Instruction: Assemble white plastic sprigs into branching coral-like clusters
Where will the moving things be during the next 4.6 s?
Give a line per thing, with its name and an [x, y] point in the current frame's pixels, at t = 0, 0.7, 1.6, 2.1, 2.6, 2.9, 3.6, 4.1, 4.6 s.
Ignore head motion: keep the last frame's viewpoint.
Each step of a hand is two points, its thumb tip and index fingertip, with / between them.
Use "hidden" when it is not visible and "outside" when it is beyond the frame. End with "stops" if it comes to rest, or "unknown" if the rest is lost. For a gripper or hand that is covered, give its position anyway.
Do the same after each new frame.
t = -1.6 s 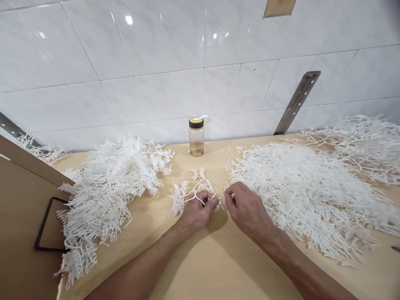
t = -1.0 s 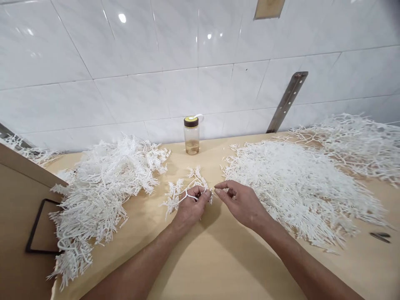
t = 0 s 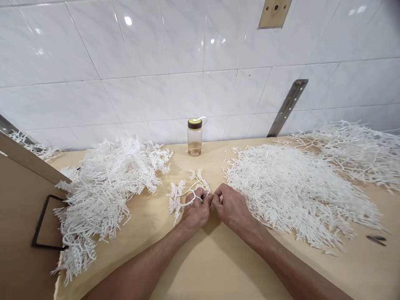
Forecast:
left hand: [209, 195]/[208, 204] [213, 190]/[209, 201] [215, 188]/[208, 198] [218, 189]/[213, 196] [215, 190]/[212, 197] [215, 192]/[213, 197] [215, 193]/[213, 198] [209, 194]/[209, 201] [215, 188]/[209, 195]
right hand: [217, 195]/[217, 199] [237, 183]/[237, 184] [218, 189]/[213, 190] [216, 194]/[214, 197] [218, 193]/[216, 200] [215, 196]/[215, 200] [216, 197]/[215, 201] [222, 199]/[220, 202] [234, 184]/[231, 183]

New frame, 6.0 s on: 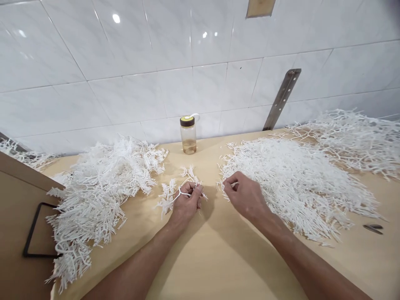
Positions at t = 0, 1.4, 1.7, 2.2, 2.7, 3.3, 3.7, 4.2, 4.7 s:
white branching plastic stem with sprigs: [179, 189] [183, 189] [186, 191] [198, 198] [200, 203] [202, 204] [201, 197] [202, 192] [198, 193]
left hand: [204, 186]/[200, 193] [206, 188]/[203, 195] [214, 198]/[212, 203] [224, 219]/[224, 223] [225, 223]/[229, 229] [222, 222]/[232, 226] [219, 216]/[225, 217] [229, 216]/[229, 214] [189, 208]/[196, 207]
right hand: [227, 186]/[228, 187] [202, 231]/[205, 240] [232, 182]/[232, 188] [227, 181]/[226, 181] [221, 182]/[223, 187] [219, 180]/[220, 187] [224, 176]/[228, 187] [226, 172]/[226, 180] [223, 173]/[222, 180]

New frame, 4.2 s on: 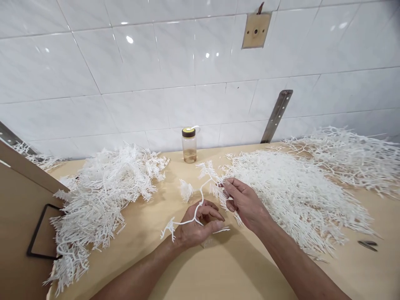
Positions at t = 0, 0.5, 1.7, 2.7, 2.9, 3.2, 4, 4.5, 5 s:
white branching plastic stem with sprigs: [200, 200] [196, 200] [199, 220] [195, 215] [194, 215] [190, 216] [192, 210] [190, 214] [192, 215]
left hand: [225, 223]/[225, 223] [187, 214]/[194, 214] [207, 197]/[200, 201] [208, 199]/[205, 203] [207, 198]/[203, 205] [200, 195]/[195, 205] [205, 200]/[201, 209] [202, 197]/[195, 206] [202, 197]/[197, 207]
right hand: [222, 181]/[223, 189] [220, 182]/[220, 189] [210, 190]/[208, 200] [213, 186]/[214, 193] [213, 187]/[213, 194] [213, 188]/[212, 196] [208, 196]/[214, 204] [211, 199]/[211, 202] [211, 198]/[213, 206]

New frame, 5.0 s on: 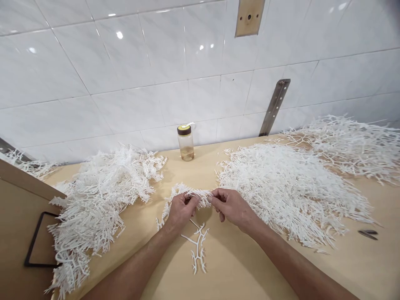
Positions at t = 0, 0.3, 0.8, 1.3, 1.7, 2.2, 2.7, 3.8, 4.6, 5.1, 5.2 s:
right hand: [209, 196]/[212, 205] [210, 198]/[212, 204] [209, 201]/[211, 205] [210, 200]/[211, 203] [209, 198]/[208, 201] [237, 175]/[239, 177] [205, 199]/[209, 208] [205, 198]/[208, 203] [206, 198]/[205, 199] stops

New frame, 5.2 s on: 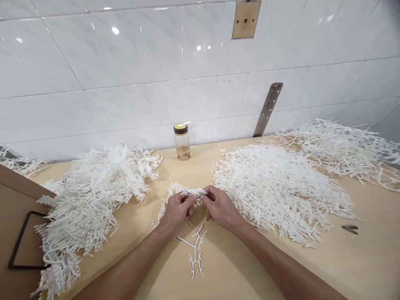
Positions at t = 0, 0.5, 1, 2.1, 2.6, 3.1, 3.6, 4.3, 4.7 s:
left hand: [199, 195]/[194, 205] [196, 193]/[191, 204] [197, 197]/[191, 209] [194, 190]/[186, 202] [196, 192]/[188, 203] [197, 193]/[189, 205] [191, 190]/[184, 201] [196, 197]/[195, 205] [196, 196]/[194, 204]
right hand: [201, 198]/[201, 199] [200, 198]/[202, 201] [205, 195]/[206, 200] [199, 196]/[202, 203] [200, 198]/[202, 202] [202, 197]/[203, 202] [237, 174]/[238, 175] [199, 197]/[205, 205] [199, 201]/[202, 204]

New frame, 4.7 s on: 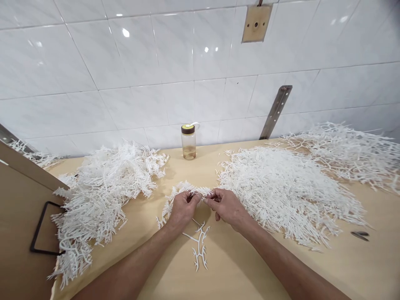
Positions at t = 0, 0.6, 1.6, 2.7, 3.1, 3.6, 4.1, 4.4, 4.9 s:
left hand: [202, 194]/[200, 202] [204, 197]/[203, 205] [198, 195]/[196, 202] [202, 190]/[196, 200] [204, 193]/[200, 201] [203, 193]/[198, 204] [200, 190]/[195, 201] [197, 187]/[195, 197] [201, 190]/[195, 204]
right hand: [205, 199]/[208, 202] [209, 199]/[213, 206] [204, 200]/[204, 204] [240, 177]/[238, 174] [206, 195]/[205, 200] [207, 198]/[206, 203] [200, 208]/[197, 217] [219, 190]/[218, 192] [201, 200]/[201, 206]

